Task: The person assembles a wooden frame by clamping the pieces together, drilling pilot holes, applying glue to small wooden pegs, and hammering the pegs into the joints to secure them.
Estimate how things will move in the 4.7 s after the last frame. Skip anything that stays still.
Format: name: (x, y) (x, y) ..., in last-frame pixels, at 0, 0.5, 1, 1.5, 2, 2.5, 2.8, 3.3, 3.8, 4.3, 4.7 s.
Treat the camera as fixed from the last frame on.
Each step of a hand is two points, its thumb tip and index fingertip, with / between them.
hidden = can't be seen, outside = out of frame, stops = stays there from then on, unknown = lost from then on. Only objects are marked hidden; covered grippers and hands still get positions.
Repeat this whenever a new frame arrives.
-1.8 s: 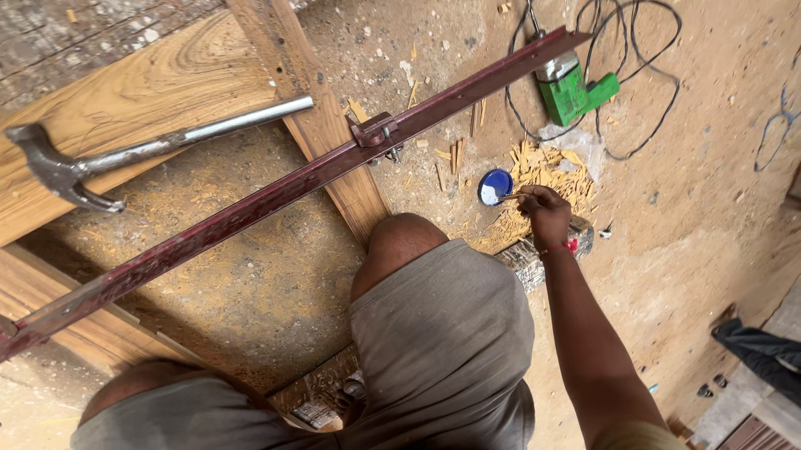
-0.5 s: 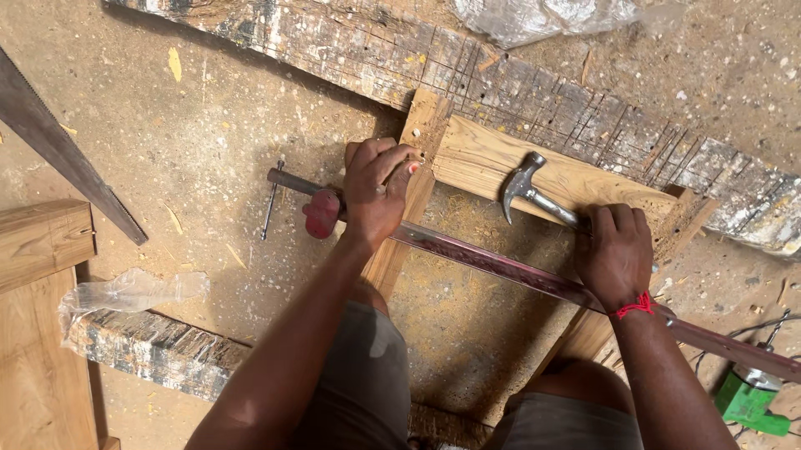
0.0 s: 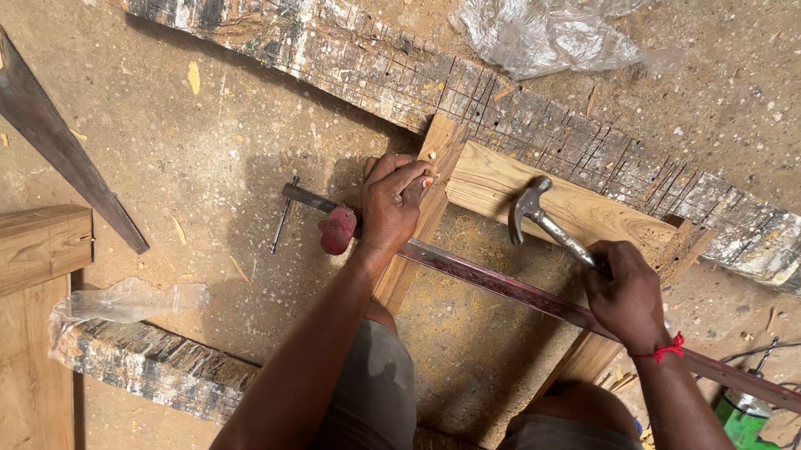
steel claw hammer: (569, 244) (494, 246) (509, 257) (486, 203) (599, 204) (666, 341) (689, 282) (533, 220) (486, 195) (448, 176) (448, 176)
left hand: (421, 179)/(431, 165) (416, 185)/(423, 177) (374, 205)/(372, 182) (353, 193)/(350, 178) (355, 195)/(355, 182) (359, 192)/(357, 183) (358, 193)/(358, 169) (359, 189)/(359, 172) (361, 179)/(356, 175) (341, 166)/(347, 159) (399, 245)/(408, 232)
right hand: (581, 264)/(592, 250) (504, 268)/(510, 247) (492, 277)/(496, 254) (485, 230)/(495, 239) (540, 264)/(524, 273) (508, 268)/(509, 268) (562, 304)/(550, 282) (513, 253)/(530, 260) (496, 235)/(514, 230) outside (616, 394)/(619, 390)

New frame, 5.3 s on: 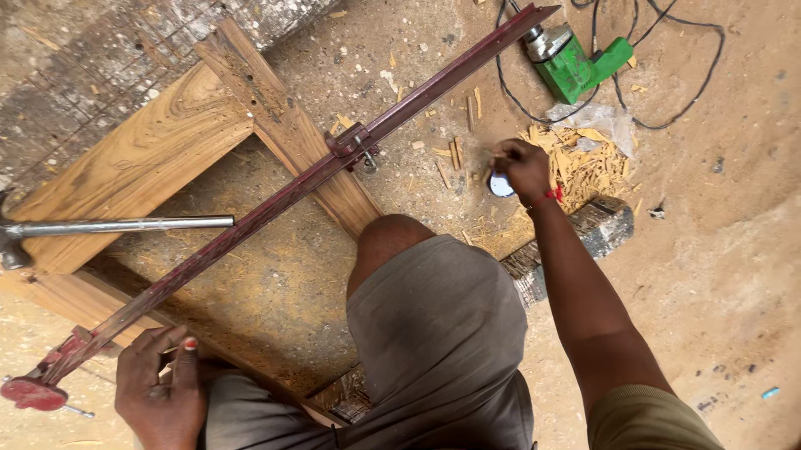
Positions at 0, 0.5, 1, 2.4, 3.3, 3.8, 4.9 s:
steel claw hammer: (106, 226) (106, 226) (106, 226) (144, 212) (454, 120) (395, 142) (366, 103)
small wooden peg: (498, 154) (501, 179) (509, 172) outside (193, 118) (222, 107) (221, 125)
left hand: (187, 344)/(181, 334) (198, 338)/(195, 328) (212, 331)/(207, 322) outside (223, 106)/(205, 86) (232, 102)/(224, 88) (245, 196)/(249, 203)
right hand: (494, 161)/(497, 154) (505, 177)/(509, 174) (514, 167)/(516, 166) (181, 229)/(164, 208) (422, 169)/(423, 155) (371, 193)/(366, 164) (367, 129)/(394, 116)

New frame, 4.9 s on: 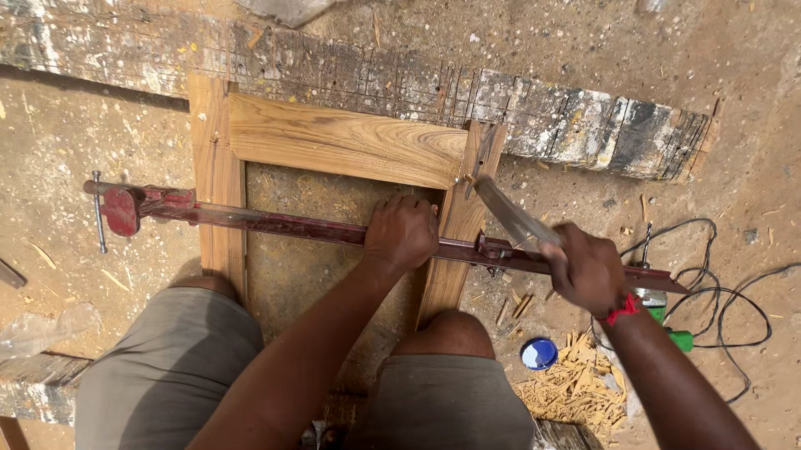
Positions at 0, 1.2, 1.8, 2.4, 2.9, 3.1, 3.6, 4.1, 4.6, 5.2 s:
steel claw hammer: (532, 228) (536, 212) (573, 222) (577, 200) (545, 193) (543, 195) (543, 191) (542, 186) stops
left hand: (429, 221)/(420, 224) (429, 222)/(422, 222) (427, 223)/(421, 227) (427, 215)/(422, 217) (437, 193)/(436, 193) (451, 186)/(440, 189) (454, 182)/(448, 182) (416, 214)/(408, 214) (440, 198)/(443, 195) (471, 196)/(462, 195)
right hand: (542, 248)/(556, 253) (548, 230)/(549, 224) (573, 235)/(565, 223) (566, 218)/(569, 200) (539, 205)/(567, 212) (539, 205)/(559, 228) (541, 204)/(564, 206) stops

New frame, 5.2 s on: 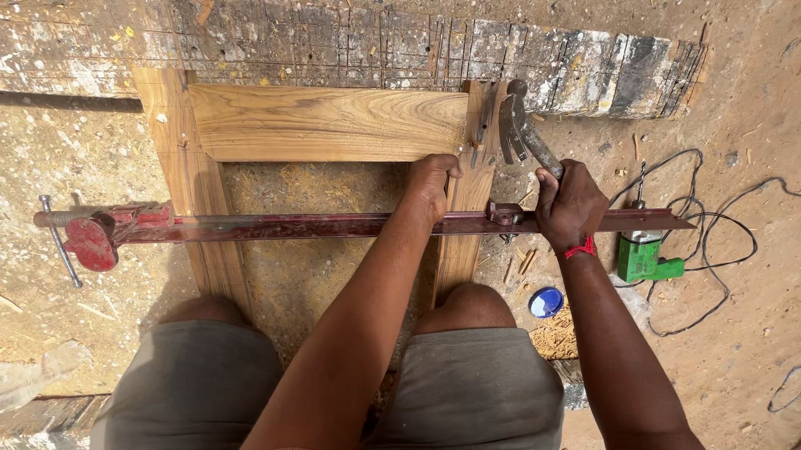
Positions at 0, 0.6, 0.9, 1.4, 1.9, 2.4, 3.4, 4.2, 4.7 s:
steel claw hammer: (541, 151) (539, 153) (539, 154) (539, 160) (513, 189) (495, 174) (569, 310) (494, 270) (494, 281)
green electric drill: (642, 255) (642, 255) (642, 255) (642, 255) (642, 255) (642, 255) (642, 255) (642, 255) (656, 268)
left hand: (458, 170)/(449, 169) (458, 170)/(452, 168) (460, 171)/(459, 167) (434, 212)/(432, 205) (393, 213)/(381, 216) (393, 209)/(381, 210) (492, 165)/(472, 112) (447, 159)/(447, 116) (429, 213)/(408, 215)
right hand: (541, 167)/(560, 165) (539, 170)/(558, 166) (539, 170)/(560, 168) (541, 173)/(559, 169) (552, 207)/(482, 172) (526, 190)/(466, 155) (570, 349)/(576, 318) (493, 294)/(498, 274) (651, 283)/(688, 276)

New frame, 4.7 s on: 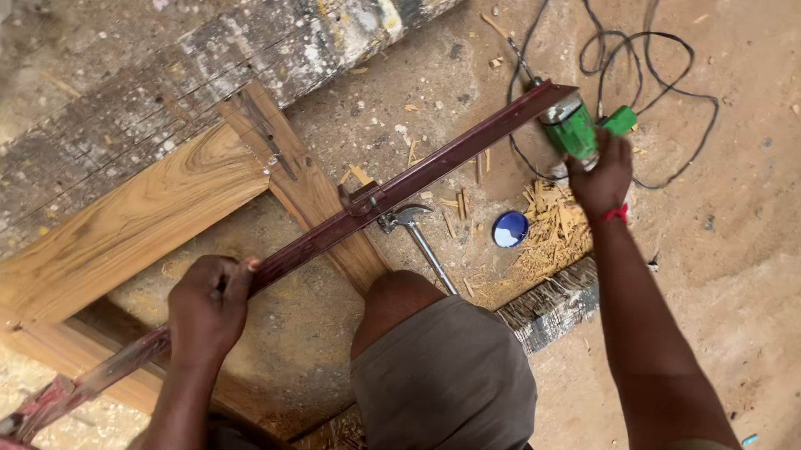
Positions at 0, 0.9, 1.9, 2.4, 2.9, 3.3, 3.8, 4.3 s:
green electric drill: (577, 130) (592, 274) (431, 190) (415, 194) (398, 194) (389, 212) (377, 211) (363, 191)
left hand: (258, 264)/(242, 276) (500, 270)/(528, 257) (277, 190)/(320, 193) (267, 188)/(305, 194) (257, 193)/(290, 193) (283, 191)/(317, 185) (284, 191)/(316, 180) (292, 165)/(330, 165)
right hand: (568, 156)/(599, 129) (575, 282)/(566, 196) (445, 262)/(400, 161) (423, 260)/(373, 166) (423, 268)/(383, 159) (381, 274)/(332, 195) (377, 269)/(316, 200) (349, 241)/(302, 182)

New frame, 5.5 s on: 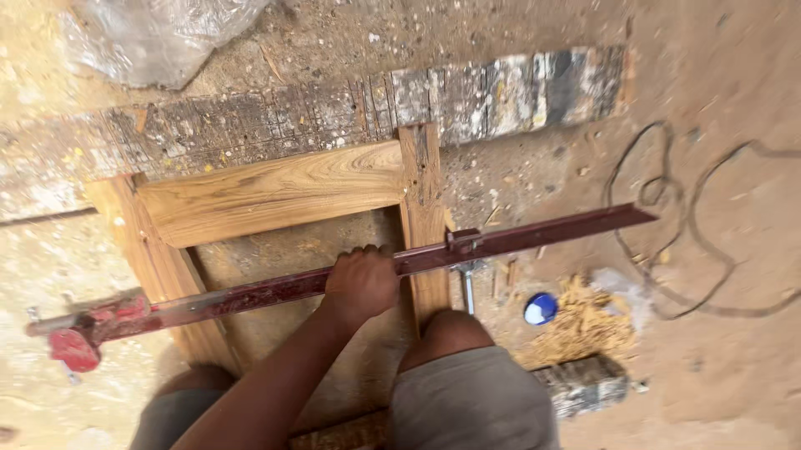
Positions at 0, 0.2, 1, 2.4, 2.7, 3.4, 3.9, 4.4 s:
green electric drill: (694, 232) (718, 231) (599, 230) stops
small wooden peg: hidden hidden hidden (545, 316) (564, 267) (426, 190) (412, 190) (417, 198)
left hand: (386, 281)/(380, 261) (393, 279)/(389, 267) (386, 280)/(374, 264) (386, 285)/(374, 275) (388, 284)/(383, 275) (388, 275)/(385, 274) (410, 235)/(397, 207) (415, 196)/(424, 187)
right hand: (677, 268)/(718, 249) (630, 237)/(660, 225) (581, 236)/(579, 235) (552, 321)/(552, 316) (578, 282)/(582, 274) (437, 189)/(439, 182) (426, 200)/(419, 188) (496, 266)/(503, 263)

